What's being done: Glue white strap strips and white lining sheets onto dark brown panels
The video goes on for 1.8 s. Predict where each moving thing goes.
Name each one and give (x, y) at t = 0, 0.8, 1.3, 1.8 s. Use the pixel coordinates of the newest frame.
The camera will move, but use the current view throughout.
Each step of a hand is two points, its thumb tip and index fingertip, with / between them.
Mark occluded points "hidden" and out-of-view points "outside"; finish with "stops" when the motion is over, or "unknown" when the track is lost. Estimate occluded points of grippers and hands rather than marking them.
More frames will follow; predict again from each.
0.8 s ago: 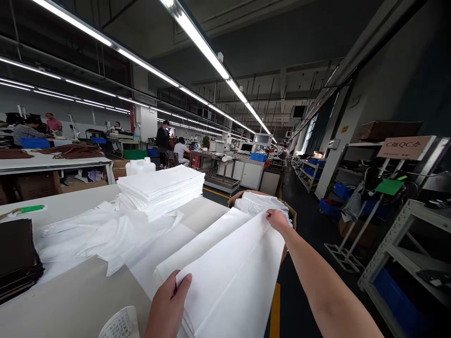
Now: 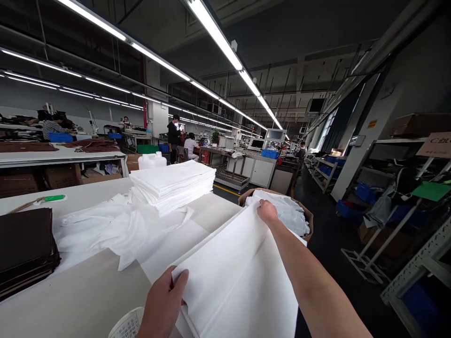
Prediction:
white lining sheet: (236, 277) (244, 262) (253, 268) (260, 274)
left hand: (190, 267)/(187, 285) (183, 278)/(185, 269) (172, 320)/(169, 306) (214, 315)/(211, 322)
right hand: (256, 207)/(259, 205) (244, 251)/(233, 238) (215, 310)/(203, 313) (219, 283)/(210, 279)

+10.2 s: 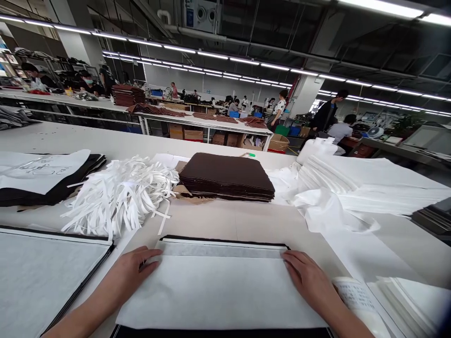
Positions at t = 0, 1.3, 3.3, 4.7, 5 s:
white lining sheet: (220, 286) (219, 287) (221, 284) outside outside
left hand: (159, 259)/(162, 253) (184, 276)/(189, 251) (170, 261)/(168, 258) unknown
right hand: (288, 262)/(282, 255) (248, 270)/(245, 252) (287, 273)/(286, 254) outside outside

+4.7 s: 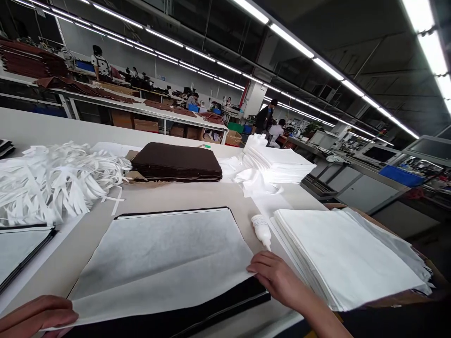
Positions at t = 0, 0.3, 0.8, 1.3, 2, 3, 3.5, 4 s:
white lining sheet: (169, 263) (170, 270) (171, 271) (174, 271) (178, 273) (157, 283) (142, 286) (136, 288)
right hand: (256, 272)/(246, 273) (258, 281)/(248, 282) (258, 287)/(249, 285) (239, 299)/(231, 292) (216, 301)/(212, 268) outside outside outside

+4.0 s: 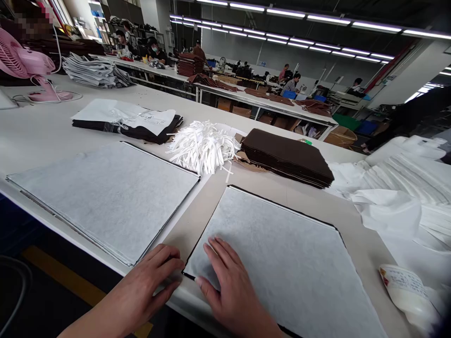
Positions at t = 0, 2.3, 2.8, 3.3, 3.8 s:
white lining sheet: (278, 263) (298, 256) stops
left hand: (177, 277)/(188, 269) (226, 240)/(234, 215) (287, 336)/(295, 280) unknown
right hand: (202, 282)/(203, 250) (329, 272)/(346, 257) (288, 308)/(310, 272) unknown

